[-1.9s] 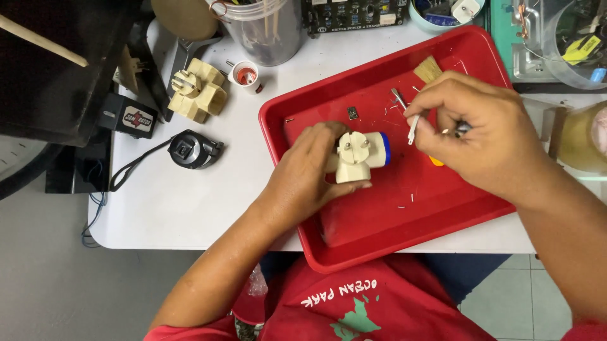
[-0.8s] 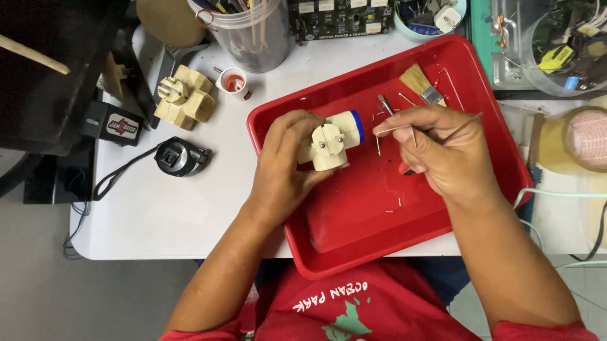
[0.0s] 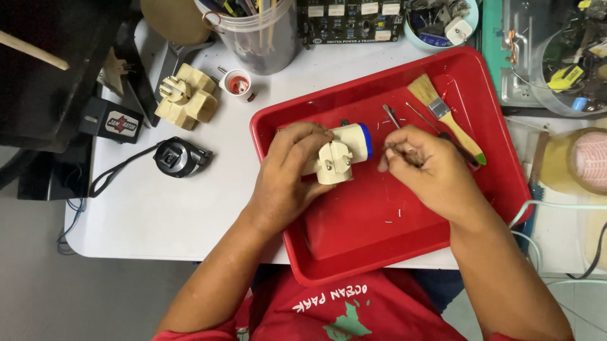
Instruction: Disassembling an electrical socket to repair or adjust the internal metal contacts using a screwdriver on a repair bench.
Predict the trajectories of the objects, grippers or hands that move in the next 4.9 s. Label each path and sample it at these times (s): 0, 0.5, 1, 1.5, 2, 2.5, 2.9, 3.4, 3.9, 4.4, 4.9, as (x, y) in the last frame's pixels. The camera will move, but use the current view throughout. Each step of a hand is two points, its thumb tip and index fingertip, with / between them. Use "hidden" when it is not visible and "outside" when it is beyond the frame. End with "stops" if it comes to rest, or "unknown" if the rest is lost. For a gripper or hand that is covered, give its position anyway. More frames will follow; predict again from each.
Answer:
cream multi-socket adapter with blue rims: (340, 153) (343, 155) (332, 160) (349, 162) (359, 166) (365, 168) (357, 165) (360, 155) (359, 155) (363, 146) (365, 140)
flathead screwdriver with red and black handle: (414, 158) (404, 164) (395, 170) hidden hidden hidden (423, 188) (411, 200) (407, 204) (401, 197) (404, 186)
thin U-shaped metal contact strip: (386, 159) (368, 176) hidden hidden hidden hidden hidden hidden hidden hidden hidden
left hand: (347, 174)/(330, 133) (350, 177)/(334, 138) (353, 192)/(319, 134) (366, 203)/(340, 135) (347, 159)/(351, 151) (339, 150)/(356, 150) (318, 132)/(354, 138) (329, 132)/(361, 123) (329, 132)/(368, 135) (319, 132)/(346, 114) (321, 139)/(335, 117)
right hand: (390, 156)/(382, 149) (365, 177)/(372, 173) (389, 167)/(377, 164) (405, 169)/(380, 128) (393, 181)/(374, 127) (389, 185)/(378, 130) (373, 194)/(380, 141) (372, 174)/(382, 146) (365, 177)/(380, 147) (377, 174)/(395, 147) (381, 170)/(402, 139)

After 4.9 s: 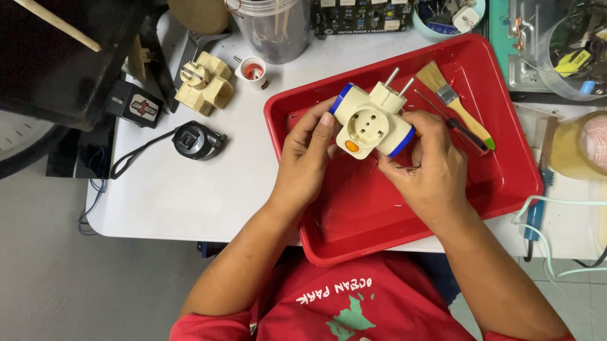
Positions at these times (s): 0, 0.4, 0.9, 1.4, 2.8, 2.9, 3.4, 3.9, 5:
cream multi-socket adapter with blue rims: (372, 121) (372, 122) (372, 122) (366, 125) (348, 128) (347, 128) (343, 137) (364, 160) (366, 156)
flathead screwdriver with red and black handle: (410, 168) (410, 169) (408, 166) (392, 174) (375, 191) (375, 192) (409, 193) (420, 159) (423, 164)
left hand: (330, 118)/(343, 98) (329, 118)/(345, 105) (333, 120)/(345, 121) (332, 119)/(325, 94) (330, 116)/(331, 89) (332, 118)/(330, 88) (341, 133)/(344, 106) (361, 151)/(374, 127) (370, 167)/(376, 126)
right hand: (388, 154)/(408, 120) (386, 152)/(407, 118) (388, 149)/(406, 117) (384, 146)/(399, 122) (362, 169)/(377, 142) (363, 168)/(374, 142) (398, 168)/(383, 158) (395, 144)/(384, 124) (376, 158)/(380, 122)

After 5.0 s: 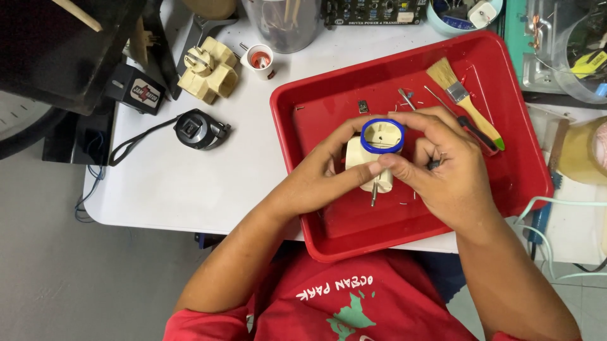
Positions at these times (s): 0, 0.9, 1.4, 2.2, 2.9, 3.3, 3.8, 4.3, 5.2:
cream multi-socket adapter with blue rims: (375, 153) (376, 155) (375, 154) (368, 133) (363, 128) (364, 128) (379, 157) (382, 167) (354, 141)
flathead screwdriver with red and black handle: (433, 164) (442, 140) (441, 135) (432, 153) (406, 175) (403, 175) (443, 170) (439, 169) (393, 299)
left hand: (380, 165)/(387, 122) (377, 193)/(376, 111) (375, 185)/(378, 114) (338, 117)/(383, 118) (315, 103)/(389, 118) (320, 102)/(381, 113) (344, 133)/(356, 105) (383, 171)/(393, 150) (371, 158)/(363, 124)
right hand: (385, 156)/(391, 119) (402, 127)/(389, 115) (401, 124)/(387, 117) (401, 132)/(398, 103) (368, 159)/(388, 116) (366, 159)/(389, 116) (407, 174)/(398, 127) (407, 171)/(387, 123) (381, 280)/(362, 305)

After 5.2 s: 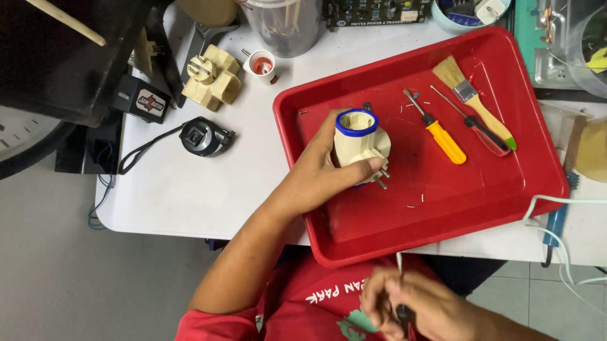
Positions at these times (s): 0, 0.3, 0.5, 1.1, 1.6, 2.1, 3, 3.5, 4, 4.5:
cream multi-socket adapter with blue rims: (359, 145) (366, 125) (383, 110) (370, 124) (372, 125) (363, 124) (363, 126) (363, 125) (330, 125) (352, 123)
flathead screwdriver with red and black handle: (403, 305) (428, 319) (496, 258) (445, 152) (441, 152) (399, 134) (394, 133) (392, 131) (493, 147) (463, 139)
left hand: (377, 162)/(369, 127) (393, 156)/(366, 101) (407, 133)/(384, 82) (382, 112)/(387, 108) (385, 117)/(385, 109) (384, 128)/(378, 110) (391, 120)/(373, 115) (390, 118)/(374, 116) (343, 114)/(345, 97) (366, 111)/(366, 100)
right hand: (390, 286)/(371, 310) (435, 322)/(408, 334) (477, 270)/(446, 270) (450, 168)/(437, 128) (451, 162)/(425, 131) (431, 165)/(415, 138) (428, 163)/(412, 135) (422, 164)/(409, 134) (491, 154)/(486, 143) (466, 147)/(452, 148)

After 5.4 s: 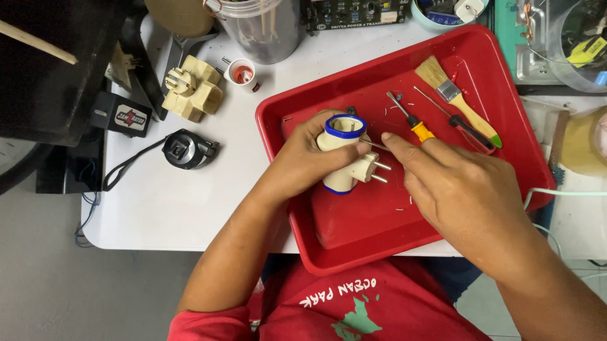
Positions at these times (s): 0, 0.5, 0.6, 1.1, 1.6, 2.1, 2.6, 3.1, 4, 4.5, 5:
flathead screwdriver with red and black handle: (377, 146) (376, 147) (375, 146) (371, 146) (365, 148) (363, 148) (366, 146) (369, 144) (361, 139) stops
left hand: (366, 147)/(361, 134) (371, 151)/(355, 137) (370, 150)/(355, 137) (361, 148)/(350, 133) (357, 149)/(348, 132) (363, 142)/(345, 137) (360, 146)/(344, 137) (360, 147)/(353, 127) (354, 141)/(345, 136) stops
right hand: (413, 165)/(390, 136) (404, 162)/(389, 136) (402, 165)/(387, 136) (397, 167)/(383, 138) (386, 166)/(376, 138) (384, 168)/(373, 135) (387, 165)/(376, 136) (394, 157)/(379, 133) (382, 159)/(374, 131) stops

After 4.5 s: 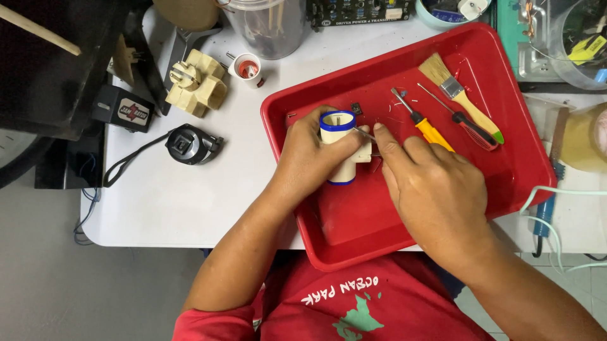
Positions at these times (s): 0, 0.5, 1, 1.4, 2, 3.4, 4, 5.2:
left hand: (361, 135)/(355, 129) (358, 139)/(351, 130) (359, 139)/(347, 133) (359, 135)/(351, 126) (363, 139)/(352, 127) (367, 127)/(342, 131) (366, 129)/(347, 128) (364, 135)/(343, 133)

